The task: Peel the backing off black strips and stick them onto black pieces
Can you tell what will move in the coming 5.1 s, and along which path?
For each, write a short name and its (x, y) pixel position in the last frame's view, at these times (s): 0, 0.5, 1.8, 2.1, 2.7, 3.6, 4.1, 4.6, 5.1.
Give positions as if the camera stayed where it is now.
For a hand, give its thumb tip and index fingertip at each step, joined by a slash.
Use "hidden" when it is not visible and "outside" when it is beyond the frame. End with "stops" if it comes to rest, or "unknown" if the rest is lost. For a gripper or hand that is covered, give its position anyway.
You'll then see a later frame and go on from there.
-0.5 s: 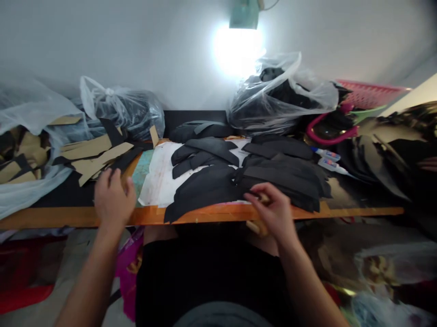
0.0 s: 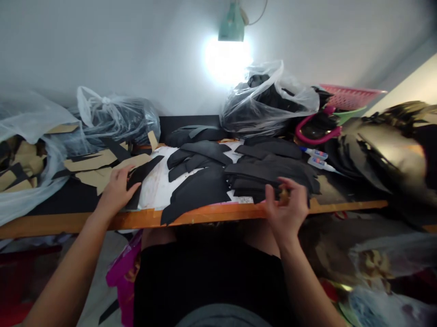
bunch of tan backing paper: (283, 194) (219, 215) (230, 246) (261, 248) (239, 228) (235, 229) (239, 221) (223, 196) (289, 188)
black adhesive strip: (145, 170) (148, 178) (194, 220) (108, 260) (196, 211) (194, 199) (186, 201) (193, 202) (193, 202)
black adhesive strip: hidden hidden (139, 189) (139, 189) (139, 189) (139, 189) (139, 189) (147, 193) (156, 197)
left hand: (138, 182)/(132, 168) (155, 178)/(152, 169) (172, 223)/(169, 223) (126, 213)/(125, 203) (183, 223)/(178, 211) (171, 207)/(172, 205) (199, 216)/(202, 196) (156, 210)/(153, 194) (160, 206)/(164, 190)
right hand: (268, 187)/(275, 180) (209, 207)/(207, 211) (237, 204)/(233, 210) (251, 203)/(253, 208) (224, 195)/(228, 202) (218, 192)/(223, 198) (214, 194)/(227, 195) (216, 199)/(216, 193) (273, 176)/(272, 179)

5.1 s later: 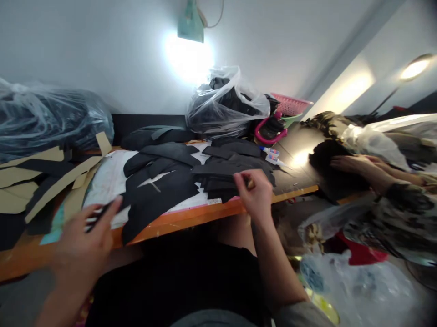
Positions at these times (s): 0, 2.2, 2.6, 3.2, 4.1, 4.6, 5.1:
bunch of tan backing paper: (250, 184) (225, 269) (211, 234) (214, 223) (212, 225) stops
black adhesive strip: (106, 213) hidden (163, 233) (165, 199) (157, 201) stops
right hand: (236, 174)/(236, 177) (192, 242)/(180, 217) (187, 219)/(190, 224) (192, 190)/(199, 193) (186, 189)/(190, 191) stops

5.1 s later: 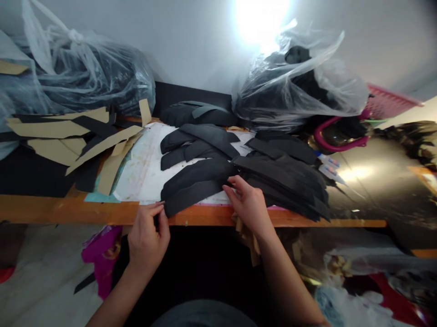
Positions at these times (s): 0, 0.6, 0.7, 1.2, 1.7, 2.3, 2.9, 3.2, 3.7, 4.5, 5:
bunch of tan backing paper: (248, 238) (236, 224) (236, 222) (239, 212) (240, 209) (241, 205) (274, 216) (275, 224) (272, 229) (297, 274) (263, 250)
black adhesive strip: (193, 193) (194, 190) (194, 190) (189, 192) (190, 189) (202, 172) stops
black adhesive strip: (110, 174) (110, 174) (110, 174) (110, 174) (110, 174) (110, 174) (110, 174) (110, 174) (110, 174) (167, 178) (205, 213)
curved black piece: hidden hidden hidden hidden hidden (197, 212) (199, 221) (199, 225) (202, 230) hidden hidden
left hand: (164, 212)/(165, 207) (166, 205)/(167, 202) (166, 204)/(166, 201) (174, 213)/(141, 195) (167, 221)/(164, 201) (154, 222)/(159, 211) (157, 226)/(167, 215) (168, 227)/(170, 203) (190, 229)/(179, 232) (149, 195)/(151, 186) (178, 223)/(195, 212)
right hand: (225, 186)/(225, 184) (222, 183)/(224, 185) (222, 183)/(225, 186) (219, 183)/(234, 187) (214, 183)/(218, 177) (238, 202)/(229, 203) (238, 218)/(229, 218) (236, 223)/(227, 225) (231, 229)/(225, 228) (258, 204)/(251, 196) (230, 193)/(227, 190)

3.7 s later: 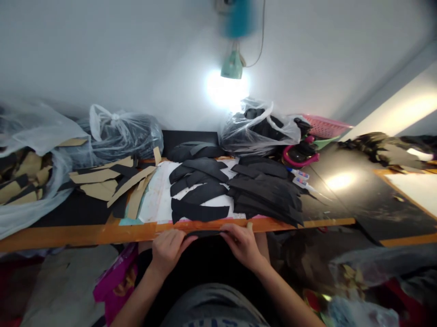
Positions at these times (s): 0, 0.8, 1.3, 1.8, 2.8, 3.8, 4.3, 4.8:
bunch of tan backing paper: (250, 228) (265, 254) (243, 241) (234, 250) (256, 229) (238, 252) (236, 240) (235, 241)
black adhesive strip: (135, 201) (176, 200) (204, 220) (205, 221) (195, 233) (208, 204) (210, 198) (200, 211)
curved black piece: (199, 213) (199, 213) (199, 213) (199, 213) (194, 211) (203, 196) (207, 202) (200, 209)
left hand: (195, 235)/(187, 239) (165, 214)/(165, 208) (186, 231)/(198, 223) (205, 229)/(220, 218) (161, 222)/(158, 222) (185, 195)/(182, 195) (191, 189)/(189, 188) (178, 216)/(175, 216)
right hand: (223, 232)/(219, 232) (237, 210)/(234, 206) (219, 205)/(218, 204) (213, 229)/(221, 230) (214, 224)/(213, 213) (221, 220)/(227, 229) (222, 206)/(230, 216) (217, 215)/(225, 223)

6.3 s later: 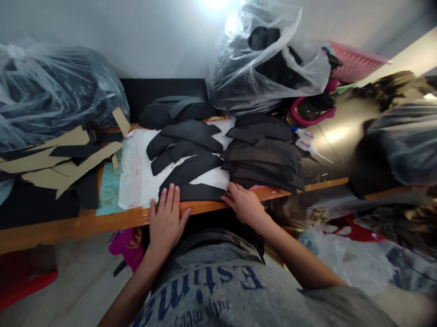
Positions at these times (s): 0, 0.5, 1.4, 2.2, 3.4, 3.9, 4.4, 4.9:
bunch of tan backing paper: hidden hidden (308, 183) (230, 239) (255, 213) (282, 198) (257, 234) (260, 226)
black adhesive strip: (198, 193) (196, 199) (247, 146) (237, 161) (237, 161) (231, 152) hidden hidden
black adhesive strip: (89, 164) (89, 164) hidden (174, 181) (86, 246) (153, 225) (181, 228) (212, 214)
curved black piece: (198, 191) (196, 197) (248, 144) (238, 159) (238, 159) (232, 150) hidden hidden
left hand: (191, 208)/(181, 186) (180, 207)/(174, 187) unknown
right hand: (222, 196)/(228, 193) (215, 205)/(215, 196) (275, 163)/(270, 148) (212, 210)/(214, 218) (242, 185)/(249, 174) (256, 169)/(253, 165) (235, 196)/(235, 186) (245, 202)/(246, 203)

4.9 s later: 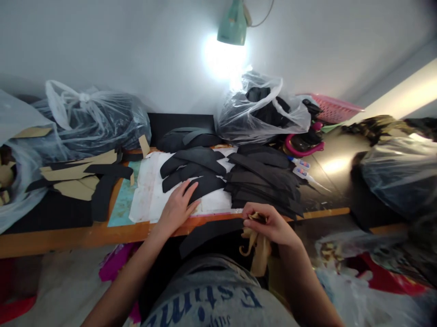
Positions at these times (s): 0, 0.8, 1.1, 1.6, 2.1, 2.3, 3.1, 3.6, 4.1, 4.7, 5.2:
bunch of tan backing paper: (257, 245) (246, 248) (232, 242) (230, 242) (237, 238) (242, 238) (247, 239) (246, 248) (217, 254) (215, 264) (247, 249)
black adhesive strip: (213, 231) (205, 218) (199, 211) (201, 209) (202, 208) (189, 211) (192, 209) stops
black adhesive strip: (109, 170) (109, 170) (109, 170) (109, 170) (109, 170) (109, 170) (109, 170) (126, 179) (154, 214) (187, 236) (133, 244)
curved black piece: (201, 185) (193, 202) stops
left hand: (197, 200)/(196, 185) (182, 224)/(184, 216) (176, 213)/(178, 211) (179, 209)/(182, 206) (187, 217)/(188, 204) (206, 228)/(210, 211) (154, 217)/(144, 200) (152, 191)/(152, 190) (189, 228)/(196, 228) (184, 226)/(188, 224) (146, 208)/(141, 196)
right hand: (242, 220)/(244, 223) (237, 213)/(238, 215) (221, 210)/(226, 211) (223, 209)/(227, 212) (222, 209)/(229, 211) (221, 207)/(229, 209) (242, 202)/(246, 199) (236, 203)/(236, 205) (195, 223)/(200, 224) (209, 218)/(212, 221) (233, 215)/(230, 205)

